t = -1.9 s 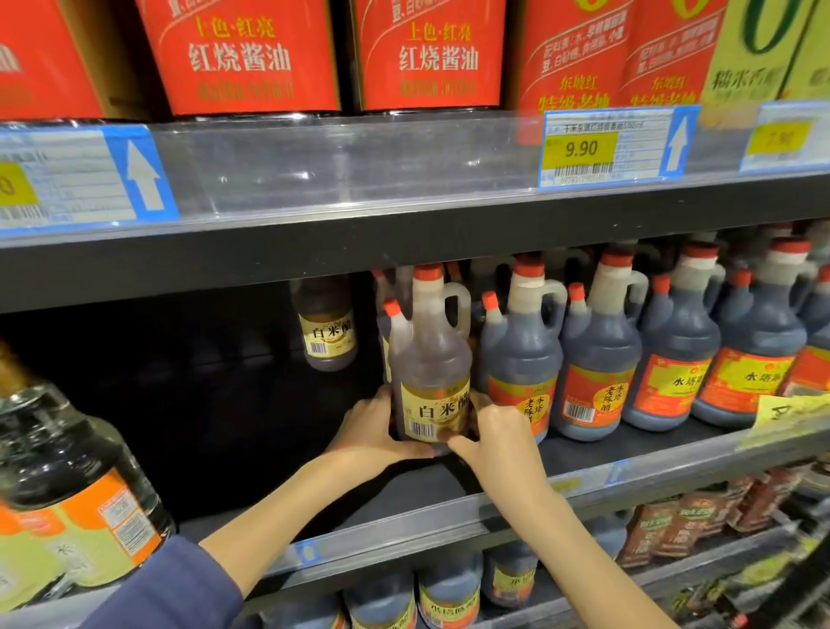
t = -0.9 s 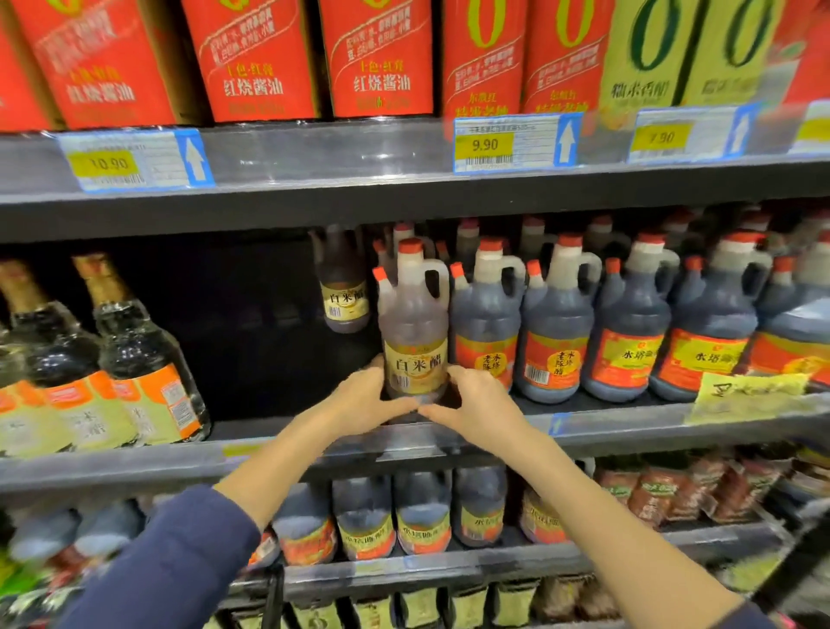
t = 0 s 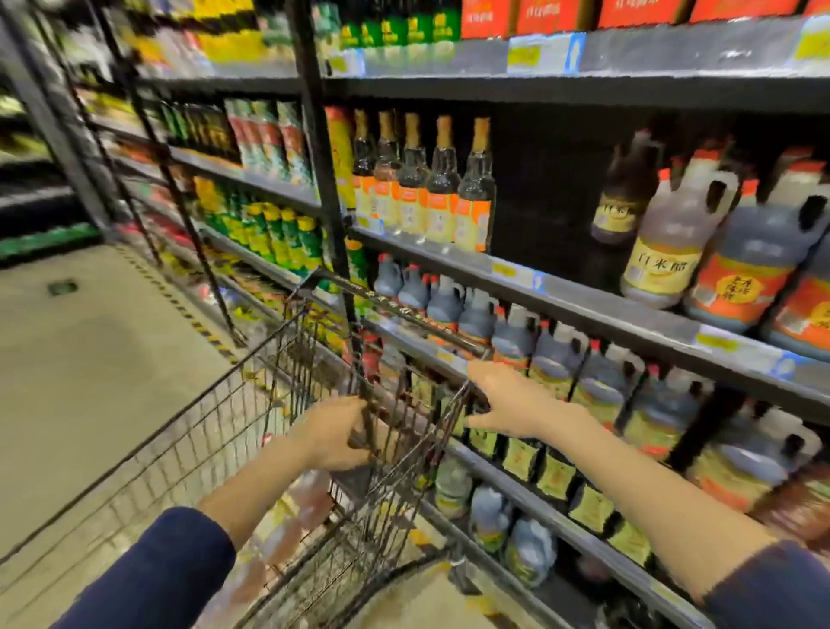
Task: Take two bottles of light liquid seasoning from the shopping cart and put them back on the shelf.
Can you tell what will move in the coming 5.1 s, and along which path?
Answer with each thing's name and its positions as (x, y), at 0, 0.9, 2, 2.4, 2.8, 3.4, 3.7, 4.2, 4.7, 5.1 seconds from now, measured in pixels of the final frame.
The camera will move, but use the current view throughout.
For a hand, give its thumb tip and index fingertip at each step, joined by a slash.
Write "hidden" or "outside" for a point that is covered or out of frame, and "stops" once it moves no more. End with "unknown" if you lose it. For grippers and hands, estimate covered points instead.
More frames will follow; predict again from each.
white rice vinegar jug with red cap and yellow label: hidden (229, 558) (229, 558) (229, 558) (228, 557) (223, 569) (214, 595) (187, 614) (165, 575) (161, 479)
white rice vinegar jug with red cap and yellow label: hidden (266, 519) (266, 519) (266, 519) (266, 519) (265, 520) (265, 520) (265, 520) (240, 512) (241, 428)
left hand: (376, 453)/(367, 407) outside/(26, 597) (218, 541)/(181, 576) (248, 525)/(232, 539) (253, 544)/(223, 563) (240, 554)/(222, 567) (228, 581)/(213, 592) (207, 583)/(194, 608) (187, 538)/(183, 574) (187, 465)/(171, 484)
right hand: (462, 417)/(464, 366) (166, 554)/(174, 514) (247, 511)/(245, 496) (260, 526)/(267, 512) (256, 536)/(262, 516) (258, 553)/(277, 531) (256, 551)/(286, 519) (248, 554)/(285, 520) (218, 541)/(256, 517) (222, 459)/(250, 430)

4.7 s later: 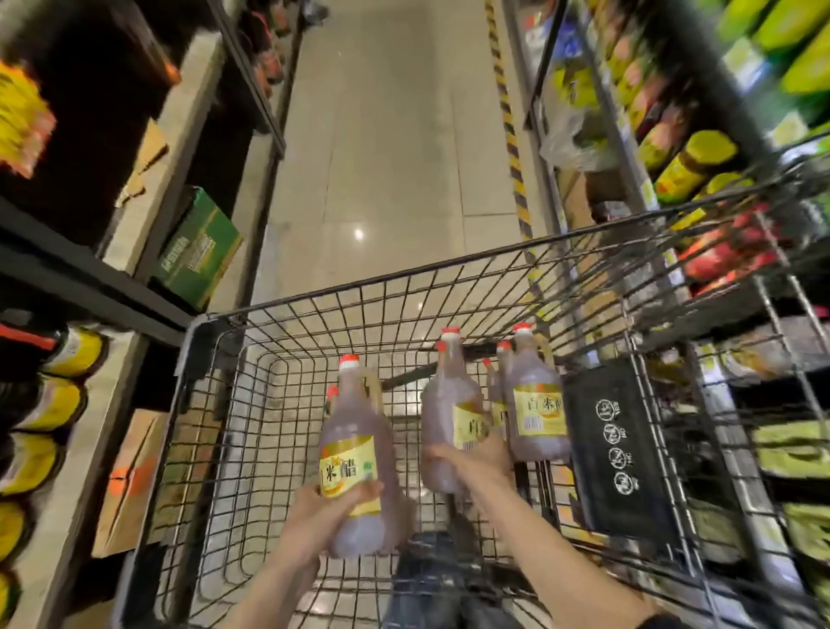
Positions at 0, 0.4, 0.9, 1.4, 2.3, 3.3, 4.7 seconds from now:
white rice vinegar jug with red cap and yellow label: (357, 464) (400, 433) outside hidden hidden hidden hidden
white rice vinegar jug with red cap and yellow label: (454, 418) (549, 409) hidden hidden hidden hidden hidden
left hand: (393, 507)/(372, 484) (460, 564)/(409, 456) unknown
right hand: (420, 450)/(466, 435) (503, 487)/(565, 436) unknown

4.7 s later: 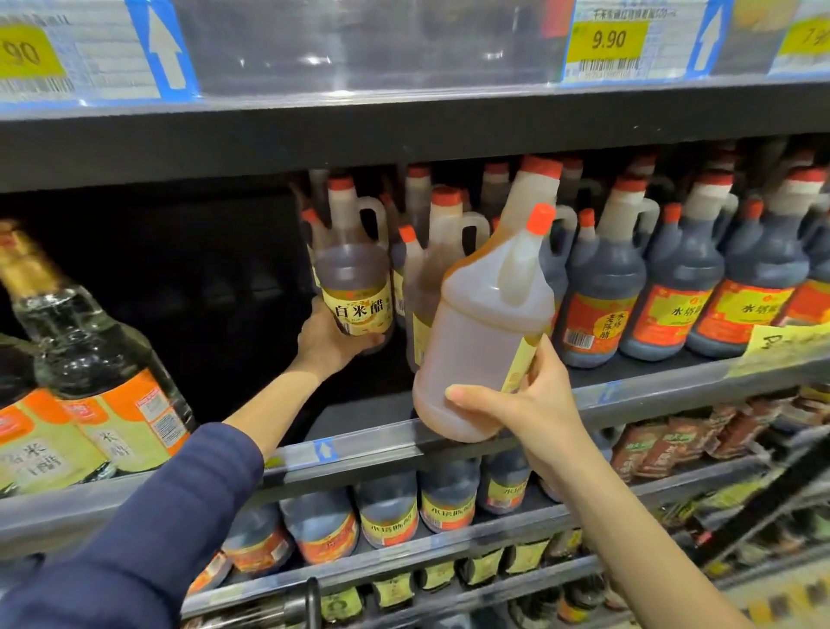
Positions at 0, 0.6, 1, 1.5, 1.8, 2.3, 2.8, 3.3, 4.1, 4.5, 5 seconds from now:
white rice vinegar jug with red cap and yellow label: (353, 275) (321, 236) stops
white rice vinegar jug with red cap and yellow label: (486, 318) (489, 316) (462, 317) (358, 310) (358, 319) (357, 324) (359, 314) stops
left hand: (389, 338)/(340, 301) (534, 389)/(441, 296) (507, 385)/(418, 290) (406, 352)/(331, 310) (392, 358)/(330, 321) (387, 328)/(315, 285) (371, 333)/(345, 296) (362, 346)/(341, 290) (373, 389)/(352, 358) (374, 383)/(344, 348) (356, 475)/(318, 396)
right hand: (445, 400)/(486, 327) (437, 396)/(489, 334) (410, 395)/(463, 335) (335, 377)/(380, 318) (338, 382)/(378, 365) (358, 399)/(386, 365) (358, 382)/(401, 380) (372, 384)/(408, 375) (373, 381)/(402, 374) (377, 370)/(402, 364) (376, 488)/(362, 398)

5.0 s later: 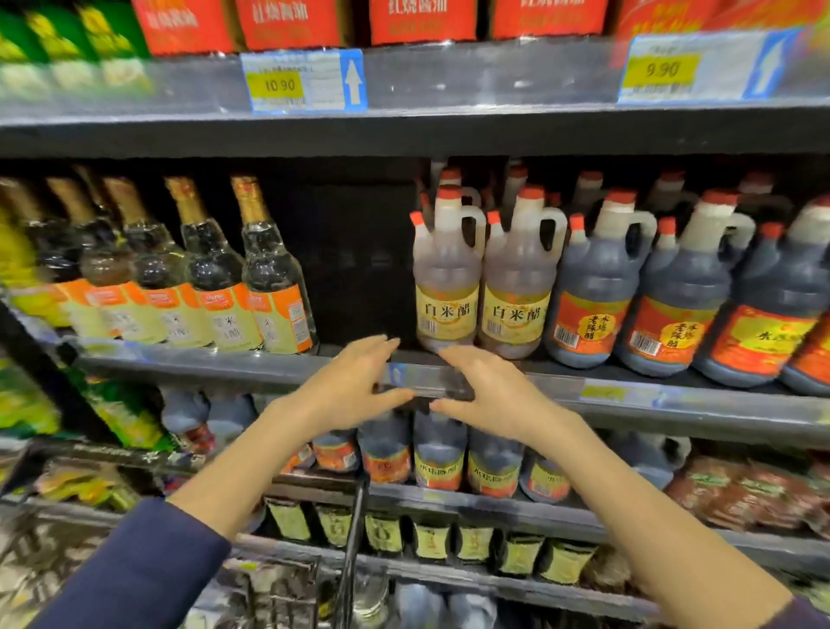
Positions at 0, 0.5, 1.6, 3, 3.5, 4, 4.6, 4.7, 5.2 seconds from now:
left hand: (413, 392)/(400, 333) outside/(218, 621) outside outside outside outside outside outside outside
right hand: (426, 403)/(431, 340) outside/(348, 560) outside outside outside outside outside outside outside

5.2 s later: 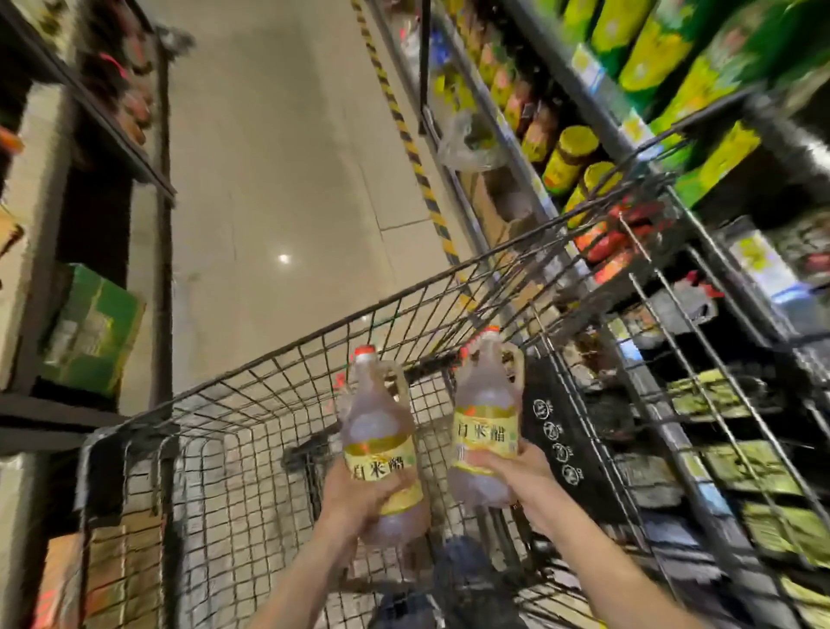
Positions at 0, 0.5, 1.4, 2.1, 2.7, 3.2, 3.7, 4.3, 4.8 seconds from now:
white rice vinegar jug with red cap and yellow label: (381, 454) (511, 529) hidden hidden hidden hidden hidden hidden hidden
white rice vinegar jug with red cap and yellow label: (485, 425) (689, 526) hidden hidden hidden hidden hidden hidden hidden
left hand: (422, 486)/(394, 464) (543, 536)/(501, 465) unknown
right hand: (462, 465)/(480, 443) outside/(635, 520) unknown

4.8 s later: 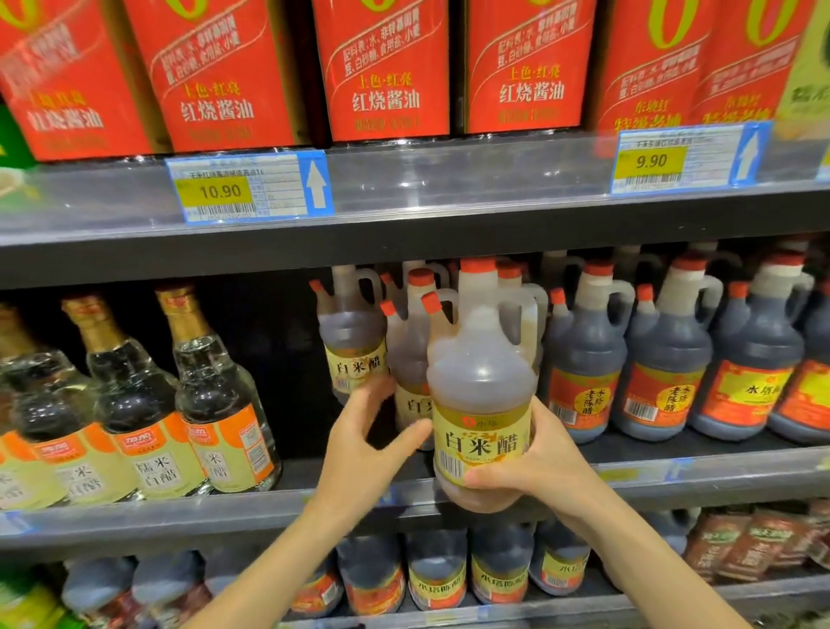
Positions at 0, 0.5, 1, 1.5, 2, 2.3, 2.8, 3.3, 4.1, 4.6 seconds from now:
white rice vinegar jug with red cap and yellow label: (481, 393) (487, 405) (352, 391) (337, 393) (338, 396) (341, 385) (345, 370) (347, 367) (350, 366) (350, 374)
left hand: (429, 423)/(401, 371) (504, 478)/(470, 386) (385, 455)/(335, 361) (367, 450)/(340, 410) (362, 460)/(326, 423) (369, 438)/(325, 417) (364, 428)/(324, 391) (372, 435)/(326, 402) (369, 441)/(329, 396) (431, 532)/(387, 445)
right hand: (465, 485)/(475, 399) (471, 499)/(471, 410) (345, 454)/(364, 370) (341, 458)/(365, 423) (350, 461)/(379, 429) (353, 442)/(381, 431) (368, 425)/(384, 418) (379, 421)/(390, 425) (389, 427)/(393, 422) (468, 539)/(462, 444)

